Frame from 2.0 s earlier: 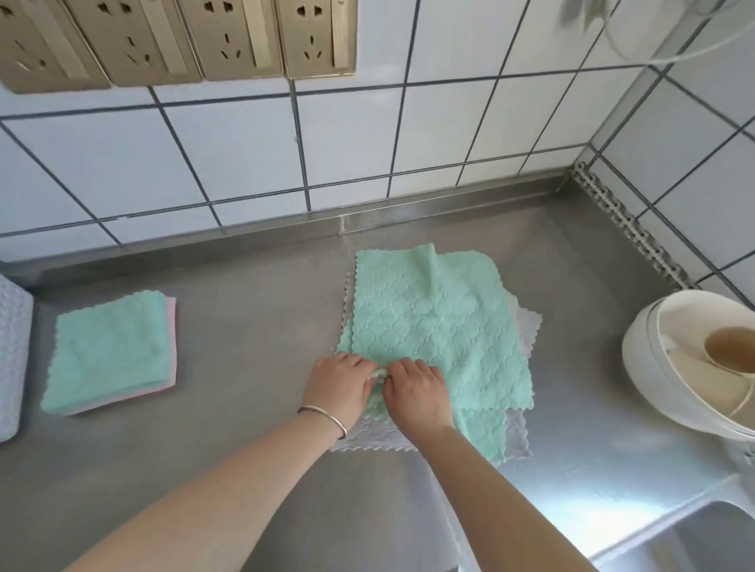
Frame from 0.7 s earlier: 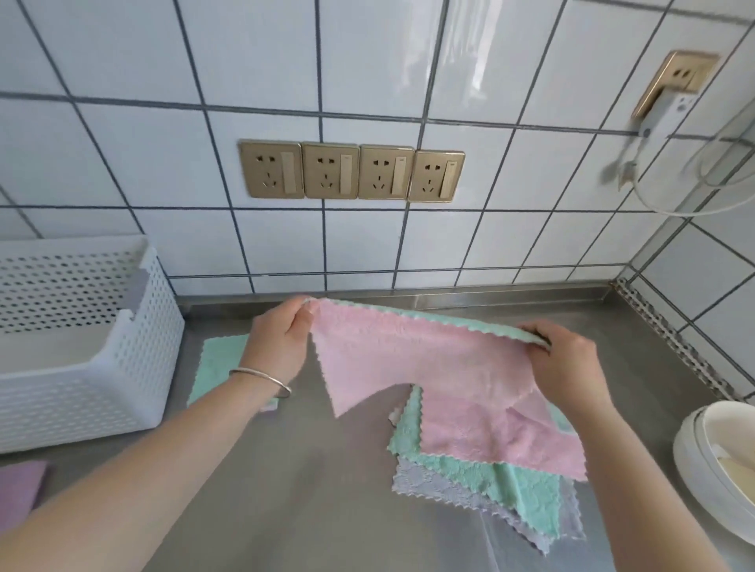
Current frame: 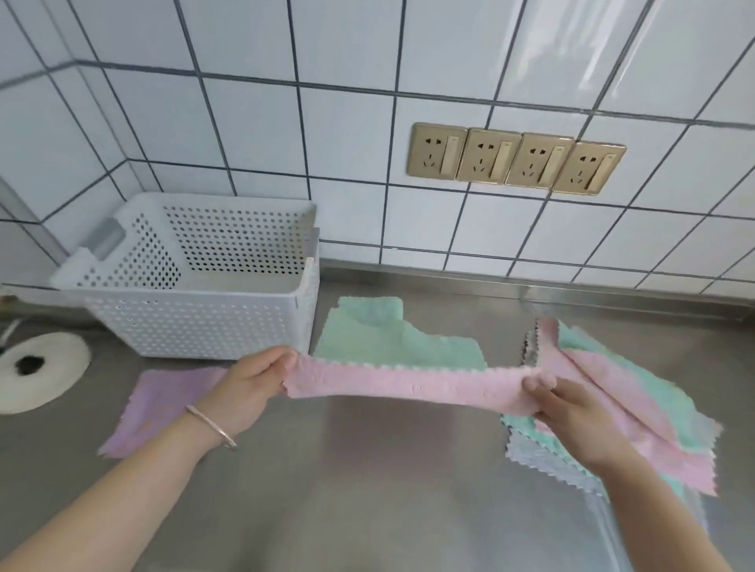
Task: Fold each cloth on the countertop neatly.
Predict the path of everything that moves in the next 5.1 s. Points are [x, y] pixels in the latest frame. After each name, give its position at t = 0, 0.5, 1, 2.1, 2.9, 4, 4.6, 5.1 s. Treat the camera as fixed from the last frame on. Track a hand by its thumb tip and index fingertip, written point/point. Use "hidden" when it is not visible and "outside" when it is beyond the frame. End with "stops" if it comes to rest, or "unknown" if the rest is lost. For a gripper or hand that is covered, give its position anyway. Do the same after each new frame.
pink and green cloth: [407, 372] [390, 502] [393, 483] [386, 476] [358, 466] [335, 465] [339, 469] [322, 451]
left hand: [293, 356]/[296, 379] [291, 513]/[276, 537] [306, 424]/[309, 433] [413, 525]/[408, 480] [445, 460]/[438, 461] [299, 439]/[311, 436] [307, 458]/[290, 440] [284, 447]/[269, 448]
right hand: [522, 380]/[508, 392] [486, 539]/[476, 548] [474, 453]/[469, 470] [466, 513]/[481, 513] [413, 516]/[437, 504] [365, 526]/[354, 447] [345, 515]/[361, 471] [345, 468]/[350, 475]

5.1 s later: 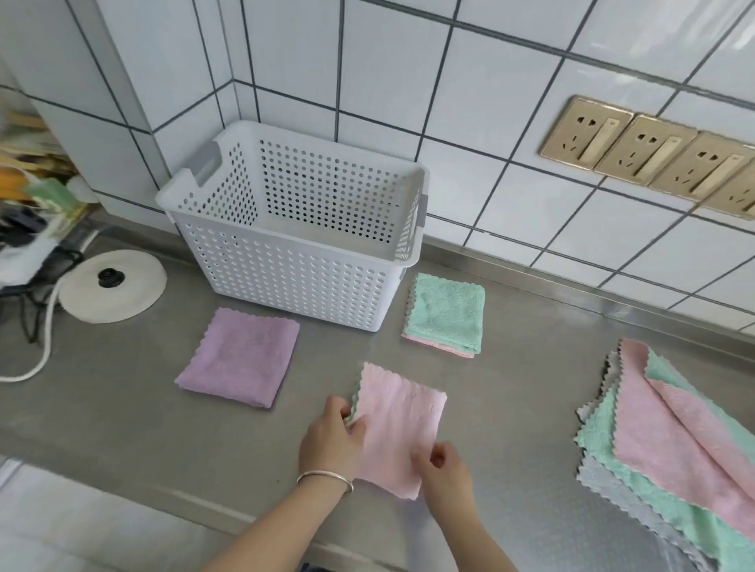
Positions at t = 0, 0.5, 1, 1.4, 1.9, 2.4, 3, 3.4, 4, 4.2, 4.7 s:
pink and green cloth: [395, 428] [237, 348] [238, 350] [235, 349] hidden hidden hidden hidden [241, 355] stops
pink and green cloth: [690, 436] [690, 436] [690, 436] [690, 436] [690, 436] [713, 442] [733, 440] outside [556, 336] [518, 381] [444, 502]
left hand: [358, 416]/[344, 414] [206, 346]/[221, 317] [219, 355]/[222, 343] [219, 345]/[202, 325] [502, 424]/[512, 413] [607, 489]/[631, 464] [640, 436]/[655, 431] [754, 351]/[740, 335] [459, 259]/[467, 263] [415, 360]/[418, 373] [342, 490]/[345, 512]
right hand: [415, 450]/[420, 458] [260, 363]/[270, 365] [258, 380]/[262, 352] [258, 360]/[264, 323] [556, 457]/[559, 430] [652, 484]/[640, 472] [684, 498]/[686, 478] outside [684, 342]/[681, 349] [627, 434]/[648, 459] [514, 566]/outside

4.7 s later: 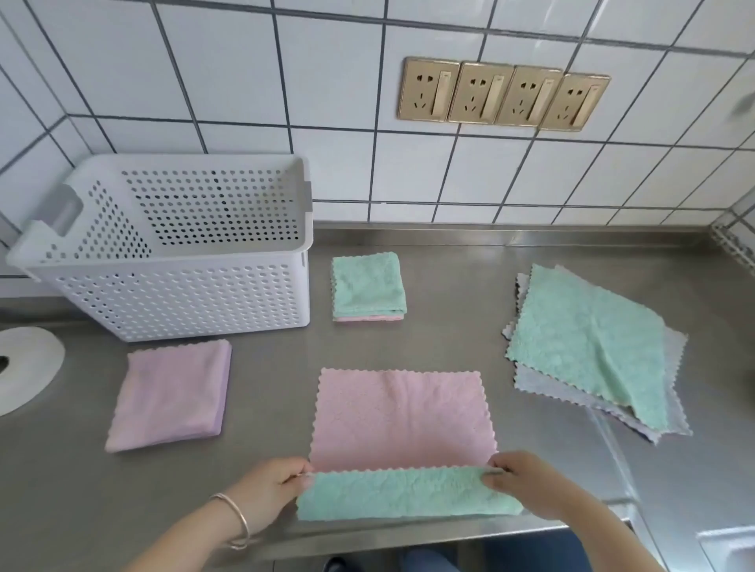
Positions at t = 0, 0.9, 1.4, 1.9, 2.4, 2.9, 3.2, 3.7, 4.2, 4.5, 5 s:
pink and green cloth: [405, 446] [397, 424] [397, 420] [391, 416] [395, 409] [372, 396] [359, 406] [359, 406] [365, 383] [375, 291] [369, 283]
left hand: [314, 474]/[318, 491] [317, 369]/[310, 382] [319, 367]/[307, 375] [428, 427]/[411, 405] [452, 398]/[434, 371] [368, 373]/[365, 386] [335, 394]/[325, 387] [332, 398]/[311, 395] [338, 372]/[323, 381] [357, 288]/[335, 278] [353, 282]/[336, 268]
right hand: [483, 477]/[509, 487] [469, 378]/[477, 388] [470, 371]/[481, 384] [482, 425]/[492, 422] [480, 421]/[483, 419] [385, 463]/[383, 395] [375, 469]/[369, 410] [366, 417]/[375, 410] [393, 387]/[395, 389] [404, 290]/[405, 291] [396, 283]/[404, 258]

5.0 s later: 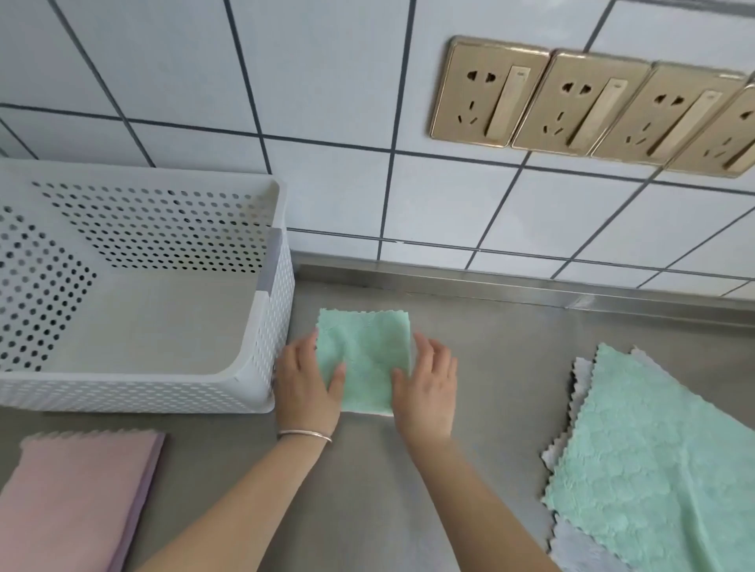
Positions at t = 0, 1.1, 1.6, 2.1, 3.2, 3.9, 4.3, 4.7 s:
pink and green cloth: [667, 472] [661, 477] [658, 478] [672, 439] [428, 452] outside outside outside
left hand: [339, 361]/[319, 334] [535, 534]/[563, 493] [567, 494]/[571, 494] [661, 424]/[646, 414] [213, 548]/outside outside [285, 517]/[288, 544] [295, 496]/[292, 498]
right hand: [400, 368]/[416, 334] [599, 547]/[599, 516] [600, 546]/[598, 517] outside/[734, 499] [650, 547]/[612, 533] outside outside [515, 563]/outside

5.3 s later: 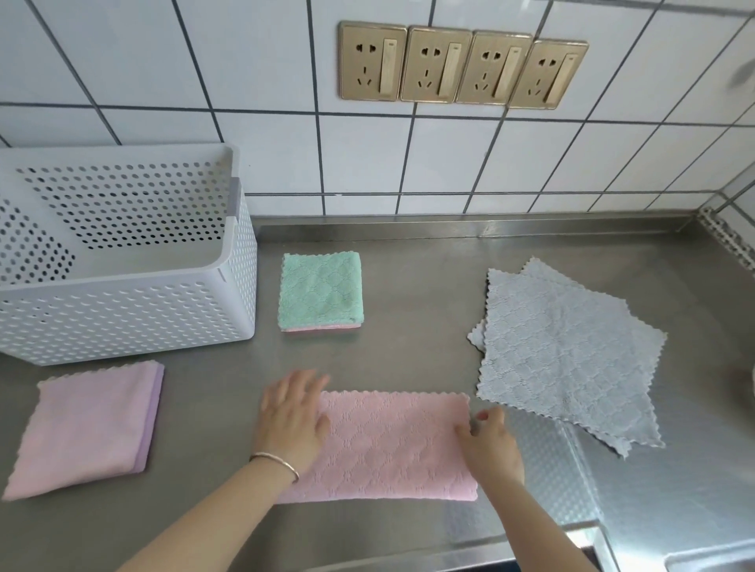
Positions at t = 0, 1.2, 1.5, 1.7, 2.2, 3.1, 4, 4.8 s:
pink and green cloth: [377, 446] [342, 435] [336, 433] [330, 439] [330, 442] [338, 444] [109, 396] [131, 420]
left hand: [322, 422]/[321, 390] [366, 404]/[359, 432] [295, 413]/[306, 407] [280, 424]/[282, 401] [304, 457]/[300, 416] [290, 451]/[280, 456] [17, 426]/outside [55, 435]/[44, 423]
right hand: [463, 421]/[477, 420] [366, 474]/[362, 455] [343, 525]/[336, 429] [344, 528]/[340, 421] [334, 474]/[341, 424] [358, 456]/[367, 418] [105, 411]/[127, 370] [131, 444]/[139, 428]

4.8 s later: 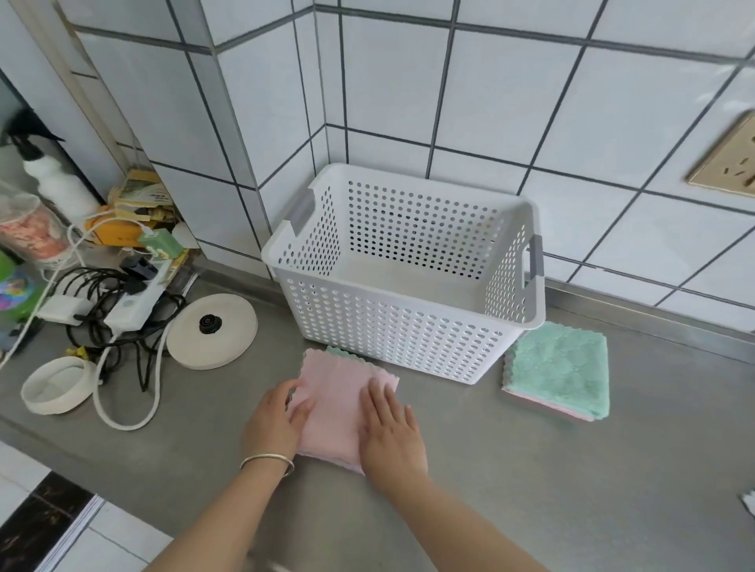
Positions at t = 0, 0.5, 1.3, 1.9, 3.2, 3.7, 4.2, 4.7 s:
gray and purple cloth: [749, 502] [749, 502] outside outside [534, 490] [525, 544] [510, 528] [507, 524]
left hand: [308, 402]/[301, 386] [537, 446]/[542, 425] outside outside [498, 547]/[479, 551] [470, 533]/[458, 549] [471, 444]/[460, 461] [474, 435]/[465, 432]
right hand: [363, 442]/[359, 424] [557, 483]/[542, 450] outside outside outside outside outside [674, 556]/[672, 566]

